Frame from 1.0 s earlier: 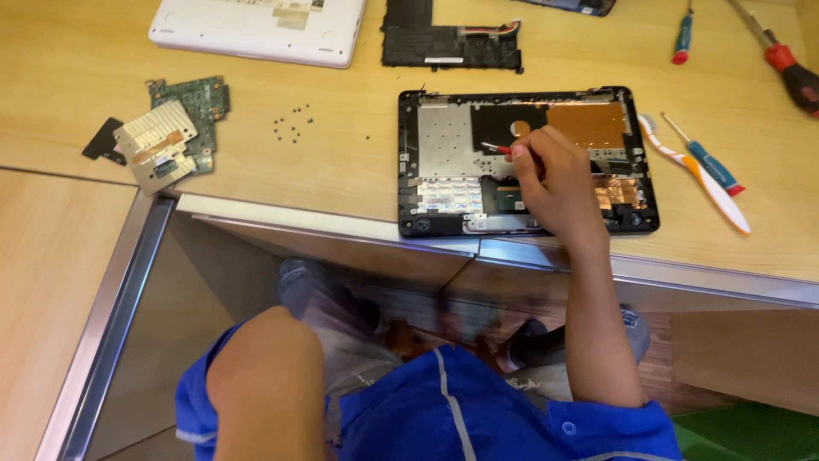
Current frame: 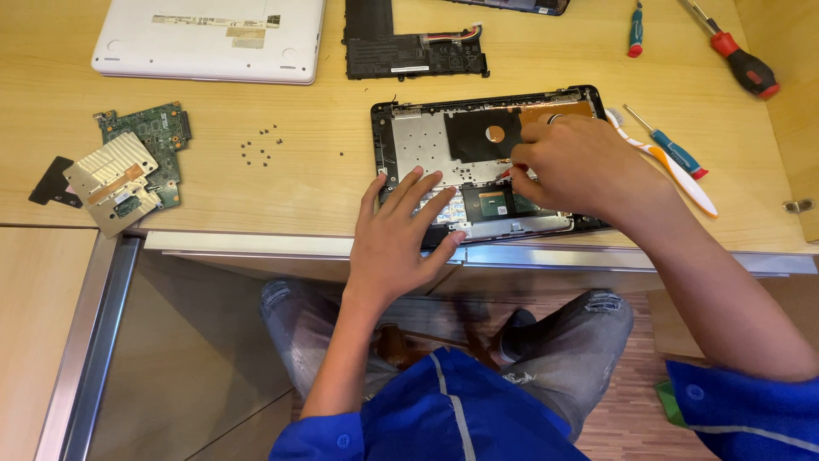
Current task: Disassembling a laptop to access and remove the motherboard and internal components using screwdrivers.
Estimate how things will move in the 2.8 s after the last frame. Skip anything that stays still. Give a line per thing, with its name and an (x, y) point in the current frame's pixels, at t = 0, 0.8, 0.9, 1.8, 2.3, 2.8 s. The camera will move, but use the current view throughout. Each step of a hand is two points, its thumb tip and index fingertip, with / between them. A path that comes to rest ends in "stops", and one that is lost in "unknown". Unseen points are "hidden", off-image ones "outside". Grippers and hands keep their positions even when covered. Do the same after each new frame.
right hand: (516, 173)/(534, 172) (506, 167)/(510, 167) (507, 169)/(511, 170) (519, 165)/(523, 173) (504, 173)/(513, 186) (514, 172)/(531, 183)

